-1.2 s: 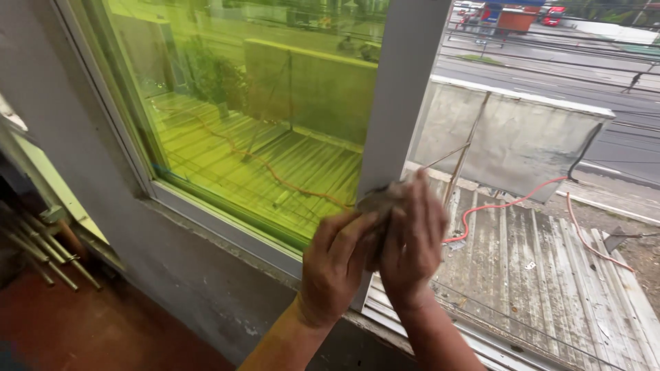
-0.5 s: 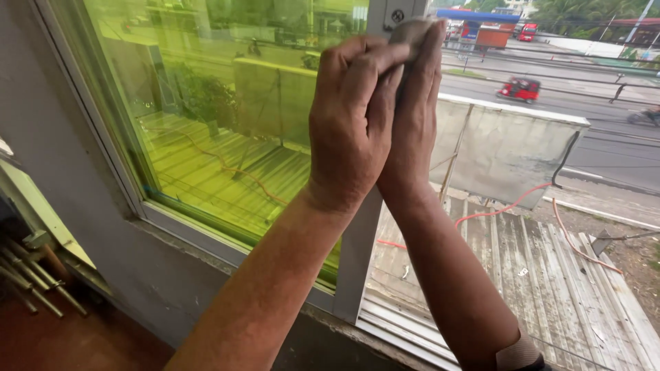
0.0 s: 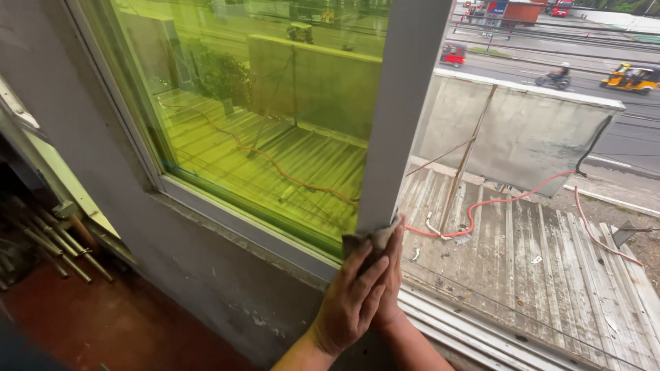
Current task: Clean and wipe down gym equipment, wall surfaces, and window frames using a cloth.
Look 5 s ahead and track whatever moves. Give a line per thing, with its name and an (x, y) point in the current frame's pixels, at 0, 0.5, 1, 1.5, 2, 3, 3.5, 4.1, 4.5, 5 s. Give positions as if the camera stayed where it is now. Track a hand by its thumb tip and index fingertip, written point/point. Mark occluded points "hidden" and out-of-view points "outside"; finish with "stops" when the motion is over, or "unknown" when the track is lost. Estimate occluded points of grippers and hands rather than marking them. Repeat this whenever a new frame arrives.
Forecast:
gray cleaning cloth: (369, 240) (393, 200) (331, 270) (265, 239) (277, 282) (335, 282) (344, 276) (343, 297) (335, 274) (327, 265)
left hand: (381, 284)/(382, 257) (366, 282)/(359, 245) (288, 300)/(293, 285) (245, 317)/(254, 300) (257, 327)/(259, 321) (328, 309)/(309, 266) (355, 335)/(326, 289) (356, 355)/(323, 298) (344, 331)/(300, 283) (341, 341)/(286, 294)
right hand: (369, 252)/(403, 225) (401, 219)/(415, 186) (326, 299)/(321, 271) (254, 263)/(237, 238) (275, 307)/(257, 279) (331, 300)/(342, 268) (353, 297)/(358, 264) (350, 308)/(349, 279) (334, 294)/(334, 272) (333, 289)/(325, 270)

